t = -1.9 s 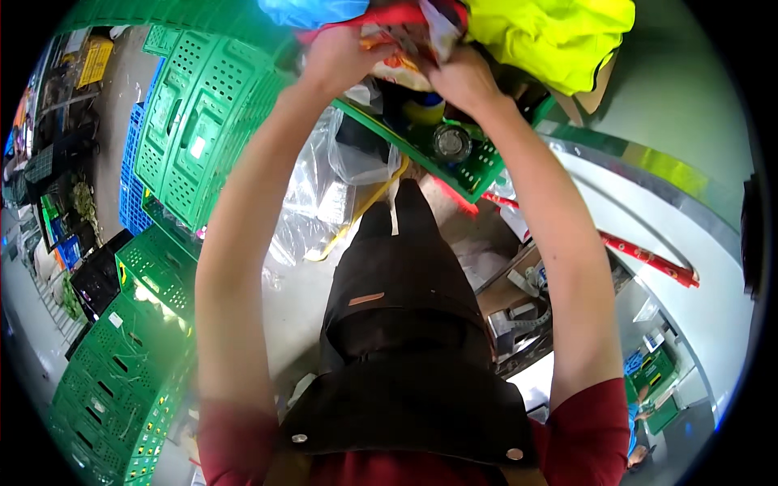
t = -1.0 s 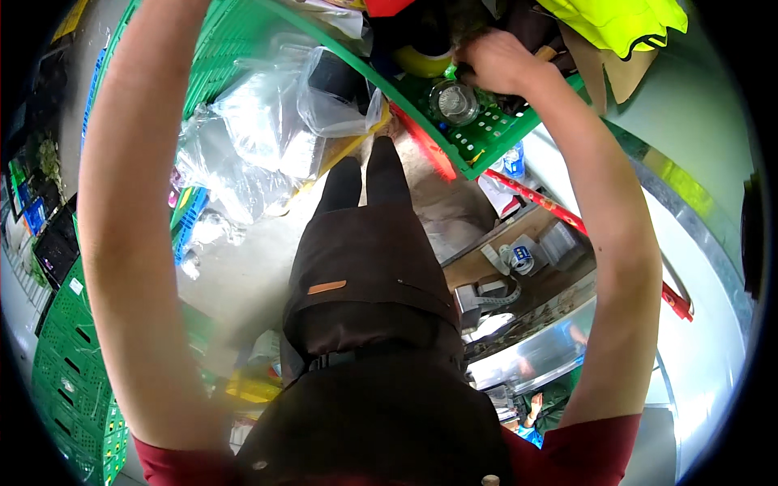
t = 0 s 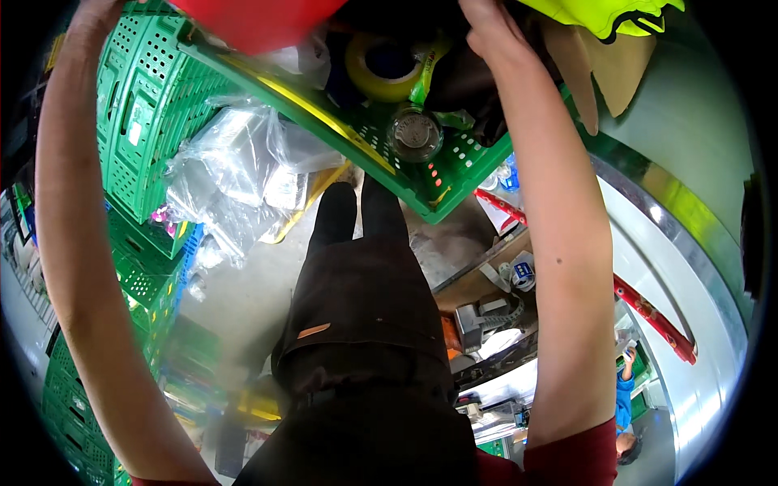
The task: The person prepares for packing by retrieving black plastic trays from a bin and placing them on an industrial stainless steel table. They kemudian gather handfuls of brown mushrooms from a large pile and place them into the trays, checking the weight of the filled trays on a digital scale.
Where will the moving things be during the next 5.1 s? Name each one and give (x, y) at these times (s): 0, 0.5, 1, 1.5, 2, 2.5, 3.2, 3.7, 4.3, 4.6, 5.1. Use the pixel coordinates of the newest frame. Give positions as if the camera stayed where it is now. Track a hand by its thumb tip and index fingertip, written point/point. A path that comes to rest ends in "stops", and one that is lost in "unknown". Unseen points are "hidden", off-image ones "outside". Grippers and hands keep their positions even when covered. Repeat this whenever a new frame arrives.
black arm sleeve: hidden (531, 260) (450, 406) (445, 440) (409, 435) (373, 417) (318, 433) (324, 420) (326, 439) (331, 416) (327, 435)
black arm sleeve: hidden (509, 182) (469, 283) (512, 376) (506, 382) stops
red snack bag: (258, 18) (370, 20) (370, 20) (370, 20) hidden hidden hidden hidden hidden hidden hidden
left hand: outside (326, 102)/(362, 96) (471, 353)/(487, 320) (542, 412)/(553, 404) (453, 418)/(436, 414) (408, 402)/(411, 396) (322, 435)/(324, 436) (326, 425)/(330, 424) (353, 405)/(330, 398) (340, 423)/(342, 419) (332, 433)/(333, 435)
right hand: outside (604, 298)/(599, 277) (457, 413)/(466, 399) (442, 447)/(449, 441) (387, 454)/(405, 446) (345, 438)/(352, 433) (317, 433)/(316, 433) (316, 419)/(315, 414) (308, 439)/(312, 440) (301, 423)/(305, 421) (317, 443)/(318, 437)

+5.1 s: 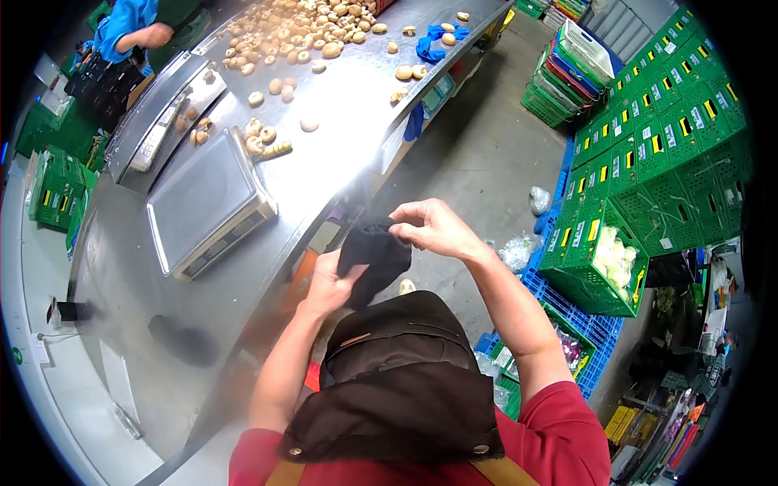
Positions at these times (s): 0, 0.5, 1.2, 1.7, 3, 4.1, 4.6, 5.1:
black arm sleeve: (373, 259) (399, 220) (394, 235) (374, 214) (263, 269) (228, 264) hidden hidden
left hand: (365, 261)/(362, 238) (381, 253)/(386, 248) (363, 245)/(370, 245) (354, 238)/(359, 241) (270, 169)/(263, 172) (194, 122)/(202, 118) (146, 293)/(139, 299) (180, 336)/(178, 336)
right hand: (395, 227)/(392, 222) (393, 236)/(397, 225) (387, 254)/(390, 246) (359, 262)/(367, 252) (256, 398)/(261, 380) (276, 371)/(276, 372) (319, 350)/(329, 356) (305, 345)/(307, 344)

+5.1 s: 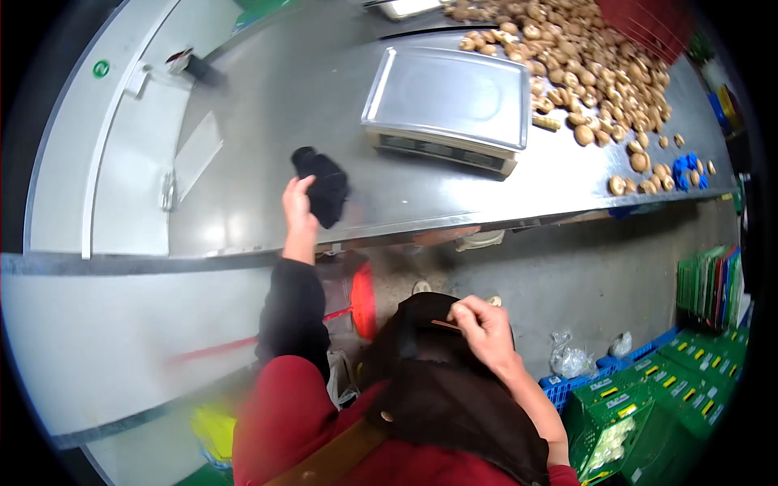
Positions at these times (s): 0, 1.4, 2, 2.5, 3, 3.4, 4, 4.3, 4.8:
black arm sleeve: (322, 186) (622, 340) (640, 329) (683, 303) (681, 294) (691, 288) (671, 282) (695, 286) (722, 307)
left hand: (313, 178)/(308, 174) (606, 314)/(604, 297) (643, 289)/(644, 288) (668, 286)/(671, 285) (669, 291)/(668, 285) (680, 291)/(680, 286) (690, 298)/(688, 294) (706, 323)/(704, 317) (720, 346)/(719, 343)
right hand: (456, 312)/(455, 311) (619, 333)/(623, 329) (616, 389)/(618, 381) (674, 307)/(669, 303) (669, 303)/(668, 304) (679, 301)/(675, 301) (665, 265)/(663, 265) (677, 268)/(675, 267) (679, 261)/(677, 262)

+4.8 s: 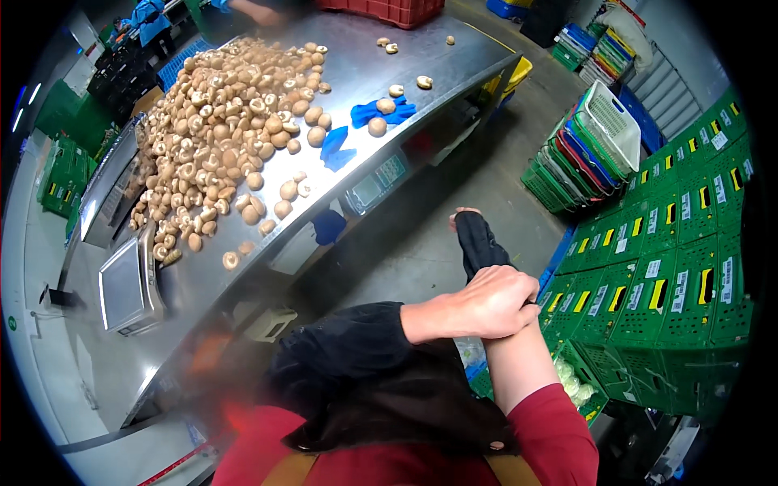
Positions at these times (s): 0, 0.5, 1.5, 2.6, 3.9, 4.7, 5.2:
black arm sleeve: (483, 247) (477, 259) (506, 283) hidden hidden hidden hidden
blue rubber glove: (336, 148) (336, 148) (336, 148) (337, 153) (303, 185) (326, 172) (331, 190)
blue rubber glove: (382, 112) (382, 112) (382, 112) (389, 115) (324, 184) (338, 164) (336, 183)
left hand: (520, 307)/(518, 300) (554, 316)/(558, 308) (479, 344)/(471, 337) (329, 162)/(315, 166) (293, 188)/(297, 176) (301, 169)/(312, 168) (311, 196)/(324, 190)
right hand: (452, 207)/(451, 210) (441, 211)/(441, 213) (489, 219)/(491, 222) (364, 117)/(359, 107) (320, 118)/(321, 111) (321, 86)/(320, 89) (194, 96)/(183, 81)

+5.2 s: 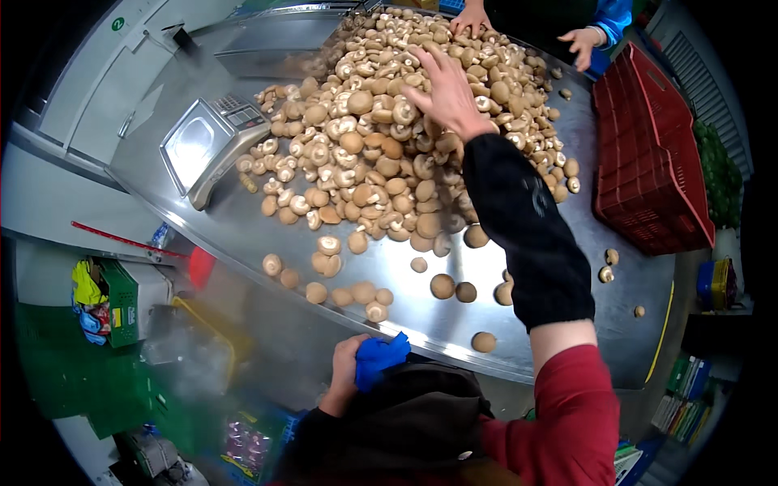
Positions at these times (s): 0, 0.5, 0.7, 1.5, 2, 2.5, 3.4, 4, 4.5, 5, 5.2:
blue rubber glove: (374, 358) (381, 337) (381, 322) (378, 372) (448, 376) (486, 386) (497, 335) (497, 335) (497, 335) hidden hidden
blue rubber glove: (389, 352) (391, 325) (391, 312) (383, 370) (451, 378) (474, 394) (513, 321) (513, 321) (513, 321) hidden hidden
left hand: (361, 337)/(376, 344) (375, 314)/(383, 322) (379, 300)/(384, 310) (361, 346)/(364, 339) (403, 390)/(405, 388) (418, 451)/(403, 444) (473, 448)/(449, 446) (471, 448)/(448, 448) (446, 443)/(424, 444) (388, 441)/(387, 442) (335, 425)/(337, 425)
right hand: (402, 90)/(411, 56) (416, 219)/(412, 190) (441, 243)/(444, 215) (379, 393)/(378, 349) (451, 377)/(448, 373) (485, 381)/(485, 381) (517, 324)/(520, 321) (520, 351)/(523, 354) (498, 385)/(504, 385) (374, 388)/(387, 394) (355, 361)/(364, 364)

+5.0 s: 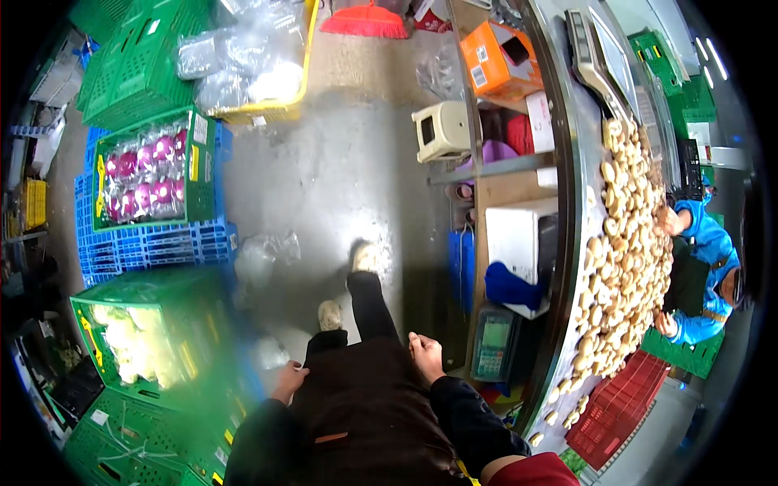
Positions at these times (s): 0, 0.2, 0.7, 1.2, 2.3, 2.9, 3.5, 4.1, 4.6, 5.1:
clear plastic bag: hidden hidden (276, 1) (276, 1) outside outside (570, 176) (592, 153) (578, 173) (579, 159)
stack of black plastic trays: hidden hidden outside outside outside outside (594, 161) (608, 149) (621, 161) (630, 168)
left hand: (309, 369)/(298, 363) (287, 299)/(281, 298) (270, 106)/(249, 110) (262, 39)/(245, 29) outside unknown
right hand: (412, 332)/(413, 350) (422, 289)/(421, 300) (423, 203)/(421, 208) (365, 121)/(362, 126) (365, 71)/(360, 76) (487, 41)/(459, 27) (608, 177)/(599, 182) (634, 204)/(614, 190) (640, 213)/(626, 195) (630, 229)/(629, 233)

